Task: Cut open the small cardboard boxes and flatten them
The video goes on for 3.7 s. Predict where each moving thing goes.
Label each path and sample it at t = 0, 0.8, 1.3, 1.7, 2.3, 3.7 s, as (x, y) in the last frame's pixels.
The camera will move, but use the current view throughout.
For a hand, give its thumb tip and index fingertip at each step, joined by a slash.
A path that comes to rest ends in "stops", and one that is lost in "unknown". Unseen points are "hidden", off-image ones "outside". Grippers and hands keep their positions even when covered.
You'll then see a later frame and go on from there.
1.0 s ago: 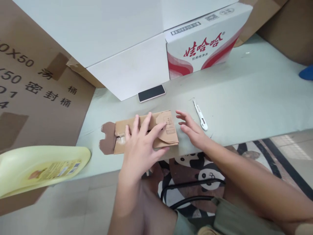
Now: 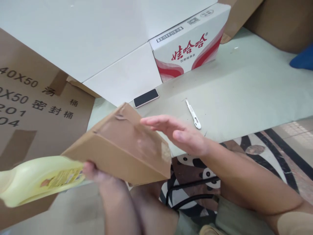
small brown cardboard box with printed flap: (125, 147) (115, 143) (119, 143) (119, 144) (124, 144) (124, 146)
white utility knife: (194, 114) (169, 143) (165, 146) (164, 150) (168, 151) (166, 158)
left hand: (92, 156)/(102, 132) (89, 153)/(107, 135) (87, 157)/(102, 139) (86, 160)/(103, 139) (93, 153)/(105, 139) (94, 151)/(106, 137)
right hand: (165, 131)/(145, 124) (172, 143)/(165, 146) (169, 150)/(158, 148) (169, 150)/(158, 148) (169, 152)/(159, 149) (167, 159)/(160, 156)

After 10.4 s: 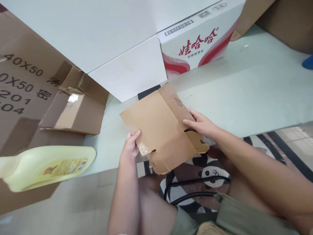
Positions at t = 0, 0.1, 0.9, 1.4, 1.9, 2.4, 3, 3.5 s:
small brown cardboard box with printed flap: (161, 129) (161, 129) (135, 113) (176, 67) (216, 31) outside stops
small brown cardboard box with torn tape: (74, 112) (74, 112) (74, 112) (74, 112) (74, 112) (74, 112) (74, 112) (88, 123)
left hand: (140, 130)/(138, 128) (140, 131)/(136, 127) (119, 126)/(121, 123) (129, 123)/(128, 121) (135, 123)/(135, 124) (133, 126)/(131, 127) (103, 140)/(102, 144) (86, 153)/(85, 158)
right hand: (183, 122)/(187, 120) (184, 122)/(190, 119) (188, 116)/(178, 119) (198, 106)/(203, 120) unknown

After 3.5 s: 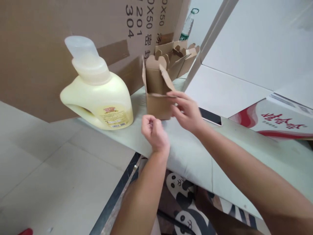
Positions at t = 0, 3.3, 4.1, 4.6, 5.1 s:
white utility knife: hidden (238, 165) (247, 171) (247, 175) (244, 174)
small brown cardboard box with torn tape: (159, 91) (202, 130) (199, 130) (202, 134) (204, 131)
left hand: (159, 120)/(157, 124) (206, 129)/(204, 132) (203, 129)/(201, 130) (207, 133)/(205, 133) (208, 131)/(206, 130)
right hand: (173, 105)/(163, 105) (242, 170)/(238, 169) (254, 178)/(244, 181) (253, 179)/(239, 176) (250, 178)/(234, 175)

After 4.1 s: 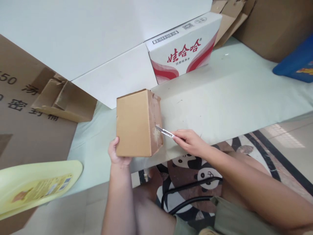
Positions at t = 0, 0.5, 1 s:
right hand: (173, 137)/(172, 144) (172, 139)/(167, 144) (170, 140)/(166, 145)

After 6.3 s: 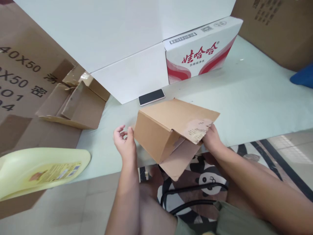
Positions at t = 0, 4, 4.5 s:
small brown cardboard box with torn tape: (174, 134) (159, 129) (160, 131)
right hand: (198, 122)/(191, 122) (193, 124)/(198, 126) (183, 135)/(183, 127)

